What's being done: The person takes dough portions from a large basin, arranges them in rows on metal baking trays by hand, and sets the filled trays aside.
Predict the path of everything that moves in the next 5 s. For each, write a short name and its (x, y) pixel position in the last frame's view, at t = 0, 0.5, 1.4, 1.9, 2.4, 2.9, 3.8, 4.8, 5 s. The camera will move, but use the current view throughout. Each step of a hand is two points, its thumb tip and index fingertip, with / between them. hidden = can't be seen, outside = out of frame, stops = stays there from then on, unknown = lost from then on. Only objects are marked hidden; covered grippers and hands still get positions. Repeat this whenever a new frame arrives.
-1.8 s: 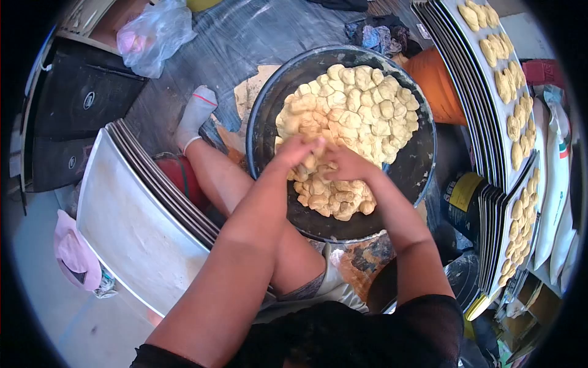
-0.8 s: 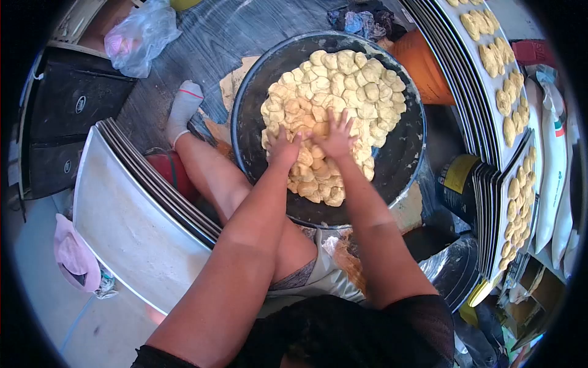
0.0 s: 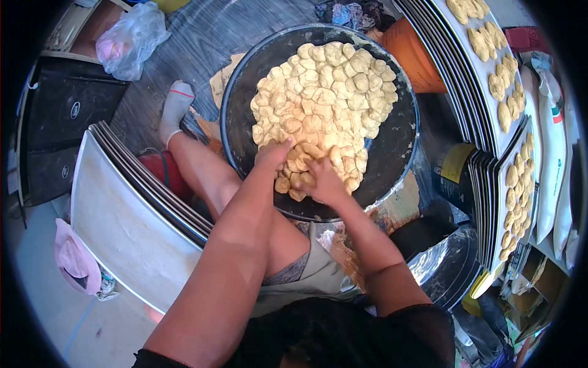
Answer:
clump of dough portions: (301, 170) (299, 180) (311, 185) (321, 156) (123, 260) (140, 257) (162, 252) stops
dough portion: hidden hidden hidden hidden hidden hidden (79, 230) (80, 221) (84, 220)
left hand: (292, 138)/(282, 149) (301, 138)/(293, 142) (303, 200)/(309, 168) (304, 172)/(311, 143) (138, 330)/(86, 304) (109, 286)/(91, 262) (82, 238)/(72, 231) (89, 219)/(77, 209) (123, 267)/(117, 255)
right hand: (297, 183)/(308, 160) (297, 174)/(294, 153) (308, 206)/(310, 170) (315, 174)/(322, 149) (141, 337)/(98, 344) (124, 286)/(104, 260) (116, 238)/(102, 225) (88, 186)/(81, 172) (118, 235)/(110, 220)

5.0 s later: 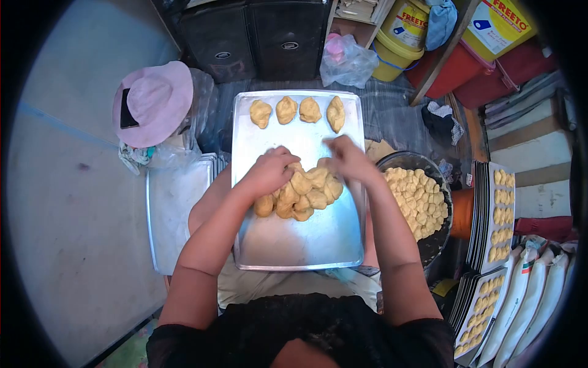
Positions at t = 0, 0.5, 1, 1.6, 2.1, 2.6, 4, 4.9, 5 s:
dough portion: hidden hidden (300, 148) (311, 144) stops
dough portion: hidden hidden hidden (314, 177) (336, 146) stops
dough portion: hidden hidden hidden hidden hidden hidden (321, 209) (337, 184) (337, 184)
left hand: (293, 171)/(295, 160) (259, 158)/(256, 146) (281, 153)/(281, 134) (309, 152)/(306, 138) (312, 154)/(310, 148) (294, 165)/(292, 156) (310, 198)/(316, 183) (288, 156)/(285, 138) (285, 161)/(284, 142)
right hand: (327, 156)/(328, 144) (282, 145)/(282, 137) (305, 150)/(301, 142) (313, 179)/(314, 167) (335, 148)/(342, 137) (318, 168)/(321, 163) (323, 214)/(326, 192) (339, 161)/(346, 141) (331, 159)/(336, 138)

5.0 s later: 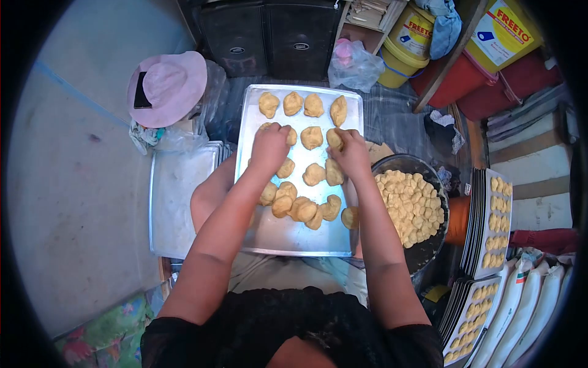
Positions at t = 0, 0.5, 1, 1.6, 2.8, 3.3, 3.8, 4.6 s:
dough portion: (268, 193) (268, 193) (267, 196) (267, 199) (254, 192) stops
dough portion: hidden hidden hidden hidden (264, 212) (269, 212) (276, 194) (278, 197)
dough portion: hidden hidden hidden hidden (287, 235) (287, 235) (287, 235) (276, 230)
left hand: (288, 147)/(288, 129) (270, 142)/(266, 123) (287, 183)/(287, 166) (274, 215)/(274, 199) (257, 199)/(246, 200) (256, 200)/(252, 185) (274, 208)/(279, 193) (276, 241)/(272, 226)
right hand: (331, 149)/(337, 130) (314, 171)/(316, 153) (329, 176)/(334, 162) (335, 220)/(331, 203) (301, 226)/(291, 216) (271, 219)/(273, 206) (293, 220)/(295, 207) (322, 241)/(330, 227)

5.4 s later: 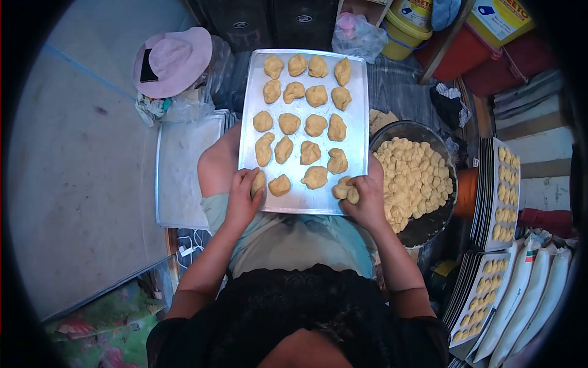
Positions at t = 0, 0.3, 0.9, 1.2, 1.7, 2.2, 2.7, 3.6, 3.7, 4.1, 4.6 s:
dough portion: (353, 194) (379, 186) hidden hidden hidden hidden hidden hidden hidden hidden hidden
left hand: (261, 193)/(257, 170) (297, 200)/(304, 182) (305, 188)/(308, 177) (303, 165)/(311, 150) (290, 133)/(289, 118) (289, 127)/(290, 111) (270, 125)/(268, 107) (257, 193)/(255, 170) (262, 190)/(258, 168) (269, 169)/(269, 152) (266, 136)/(264, 124)
right hand: (346, 201)/(350, 184) (371, 192)/(379, 178) (331, 196)/(337, 182) (337, 167)/(344, 154) (331, 135)/(335, 116) (321, 130)/(312, 116) (310, 160)/(306, 140) (299, 199)/(291, 181) (285, 199)/(276, 185) (308, 182)/(296, 167) (331, 161)/(339, 139)

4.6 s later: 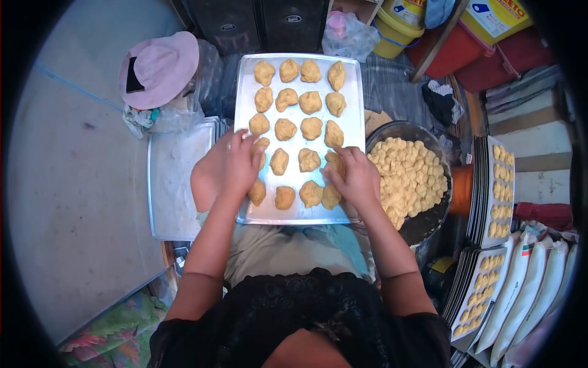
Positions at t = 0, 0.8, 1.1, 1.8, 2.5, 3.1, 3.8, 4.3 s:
metal baking tray: (177, 179) (177, 179) (177, 179) (184, 182) (182, 188) (158, 137) (302, 134) (289, 133)
stack of metal baking trays: (300, 137) (300, 137) (300, 137) (300, 137) (300, 137) (300, 137) (270, 131) (251, 128)
left hand: (260, 148)/(257, 135) (287, 135)/(288, 123) (306, 111)/(309, 100) (188, 231)/(192, 237) (176, 237)/(179, 234) (175, 242)/(161, 226) (239, 207)/(237, 213) (236, 209)/(229, 211)
right hand: (328, 172)/(335, 149) (332, 132)/(340, 117) (329, 112)/(338, 90) (219, 237)/(197, 225) (241, 230)/(223, 216) (227, 167)/(222, 151) (353, 167)/(367, 152) (308, 82)/(332, 54)

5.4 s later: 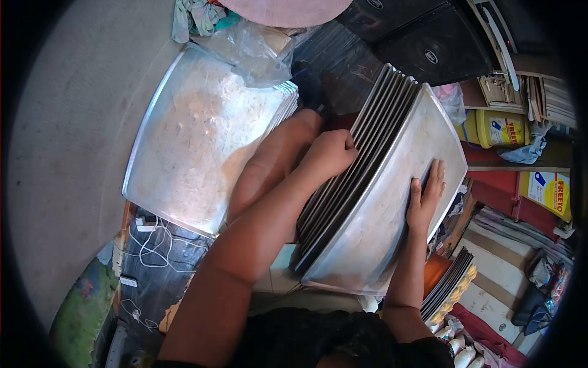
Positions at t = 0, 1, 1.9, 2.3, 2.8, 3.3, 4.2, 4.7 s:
metal baking tray: (390, 198) (388, 194) (355, 180) (367, 187) (378, 152) stops
stack of metal baking trays: (356, 166) (355, 162) hidden hidden (413, 191) stops
left hand: (352, 151)/(348, 150) (377, 156)/(374, 152) (375, 150)/(377, 142) (469, 234)/(481, 219) (403, 231)/(396, 218) (386, 234)/(372, 223) (391, 226)/(373, 220) (401, 245)/(381, 229)
right hand: (414, 178)/(436, 160) (415, 179)/(437, 161) (417, 185)/(438, 169) (403, 250)/(407, 253) (381, 268)/(378, 270) (381, 264)/(365, 257) (378, 266)/(361, 265) (388, 264)/(372, 253)

